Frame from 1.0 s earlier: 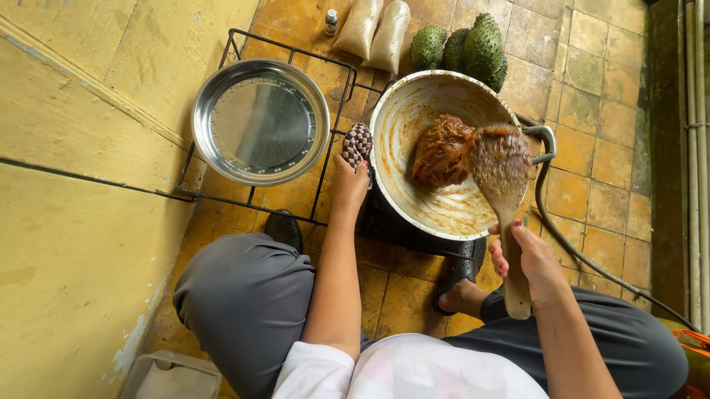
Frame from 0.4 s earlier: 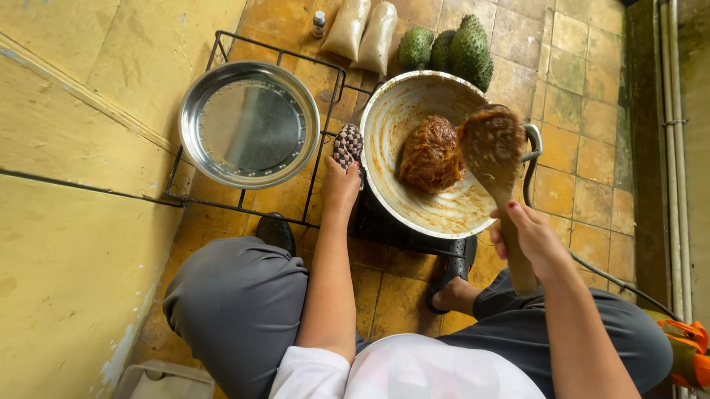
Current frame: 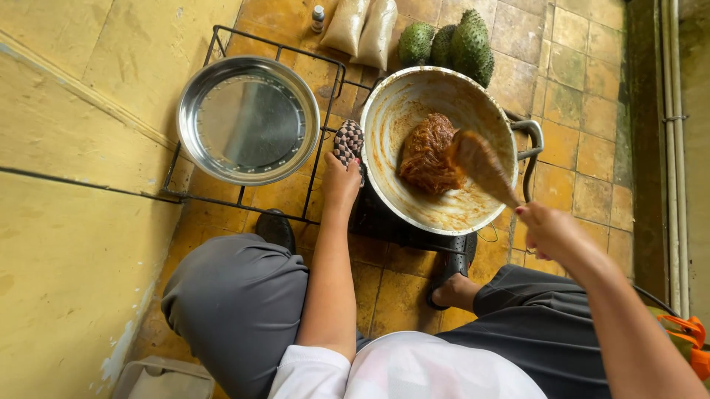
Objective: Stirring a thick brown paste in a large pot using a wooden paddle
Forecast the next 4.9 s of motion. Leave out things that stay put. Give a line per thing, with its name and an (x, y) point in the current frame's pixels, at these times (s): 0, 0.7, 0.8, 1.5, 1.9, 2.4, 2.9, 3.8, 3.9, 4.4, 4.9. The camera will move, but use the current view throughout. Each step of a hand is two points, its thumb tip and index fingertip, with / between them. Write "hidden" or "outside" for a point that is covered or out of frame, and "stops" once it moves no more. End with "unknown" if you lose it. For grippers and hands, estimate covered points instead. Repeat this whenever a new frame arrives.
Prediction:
wooden paddle: (505, 192) (547, 166) (546, 165) (419, 172) (471, 174) (499, 206) (482, 218) (509, 164) (522, 161) (475, 161) (468, 169)
left hand: (352, 160)/(339, 157) (349, 162)/(326, 155) (350, 163)/(327, 155) (355, 165)/(331, 155) (353, 163)/(331, 153) (352, 161)/(334, 154) (354, 161)/(334, 155) (351, 159)/(326, 151) (350, 159)/(325, 152) (351, 160)/(326, 153) (354, 162)/(338, 159)
right hand: (523, 216)/(521, 225) (560, 174)/(581, 186) (554, 172)/(573, 179) (429, 181)/(428, 194) (478, 181)/(460, 185) (512, 212)/(486, 221) (494, 226)/(471, 237) (530, 193)/(527, 193) (534, 176)/(539, 174) (490, 168)/(495, 166) (494, 171)/(493, 170)

